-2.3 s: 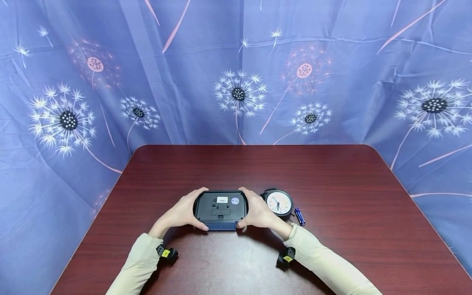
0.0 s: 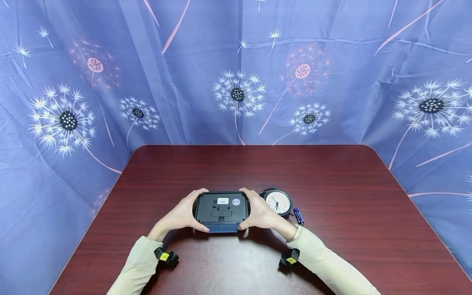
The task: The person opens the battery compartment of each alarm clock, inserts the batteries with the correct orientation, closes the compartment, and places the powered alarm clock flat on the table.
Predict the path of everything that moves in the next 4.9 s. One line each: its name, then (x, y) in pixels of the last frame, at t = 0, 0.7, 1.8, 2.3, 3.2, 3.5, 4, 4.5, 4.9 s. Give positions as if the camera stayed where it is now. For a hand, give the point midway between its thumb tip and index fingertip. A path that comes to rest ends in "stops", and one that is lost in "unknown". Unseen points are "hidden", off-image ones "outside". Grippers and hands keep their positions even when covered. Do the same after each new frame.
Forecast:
blue rectangular alarm clock: (221, 211) (222, 209) (221, 205) (222, 203) stops
left hand: (212, 210) (213, 209) (210, 205) (211, 203) stops
right hand: (242, 208) (243, 205) (243, 203) (242, 200) (244, 196) stops

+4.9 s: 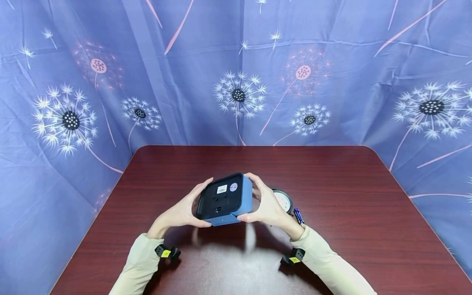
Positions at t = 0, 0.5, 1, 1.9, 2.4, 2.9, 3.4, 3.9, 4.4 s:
blue rectangular alarm clock: (225, 200) (225, 199) (224, 198) (222, 198) (222, 197) (222, 196) (221, 195) (219, 192) (217, 189)
right hand: (242, 196) (241, 195) (239, 195) (238, 189) (235, 194) (228, 200) (224, 204) (222, 205) (223, 201)

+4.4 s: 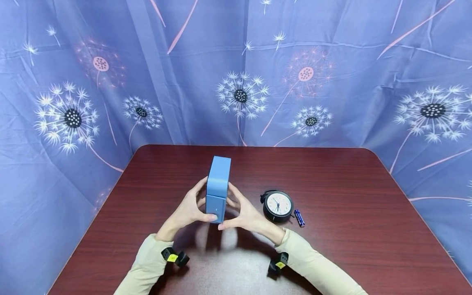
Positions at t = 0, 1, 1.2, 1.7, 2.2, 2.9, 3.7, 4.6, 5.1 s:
left hand: (218, 194) (222, 194) (222, 195) (223, 195) (221, 194) (213, 176) (210, 174) (208, 178) (207, 180)

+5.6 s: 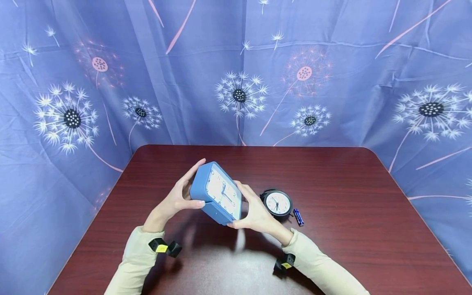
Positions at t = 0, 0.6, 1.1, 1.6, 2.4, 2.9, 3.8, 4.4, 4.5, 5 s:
left hand: (207, 180) (208, 182) (207, 183) (206, 182) (206, 187) (208, 192) (204, 190) stops
right hand: (232, 201) (233, 201) (235, 200) (235, 199) (238, 198) (239, 199) (238, 195) stops

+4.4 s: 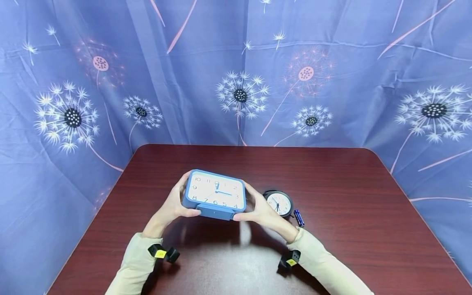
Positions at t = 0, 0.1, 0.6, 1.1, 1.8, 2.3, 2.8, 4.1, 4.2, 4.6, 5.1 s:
blue rectangular alarm clock: (215, 194) (214, 194) (216, 194) (218, 196) (219, 198) (219, 198) (219, 200) (219, 203) stops
left hand: (203, 190) (202, 189) (203, 190) (206, 194) (206, 197) (207, 197) (206, 199) (209, 202) stops

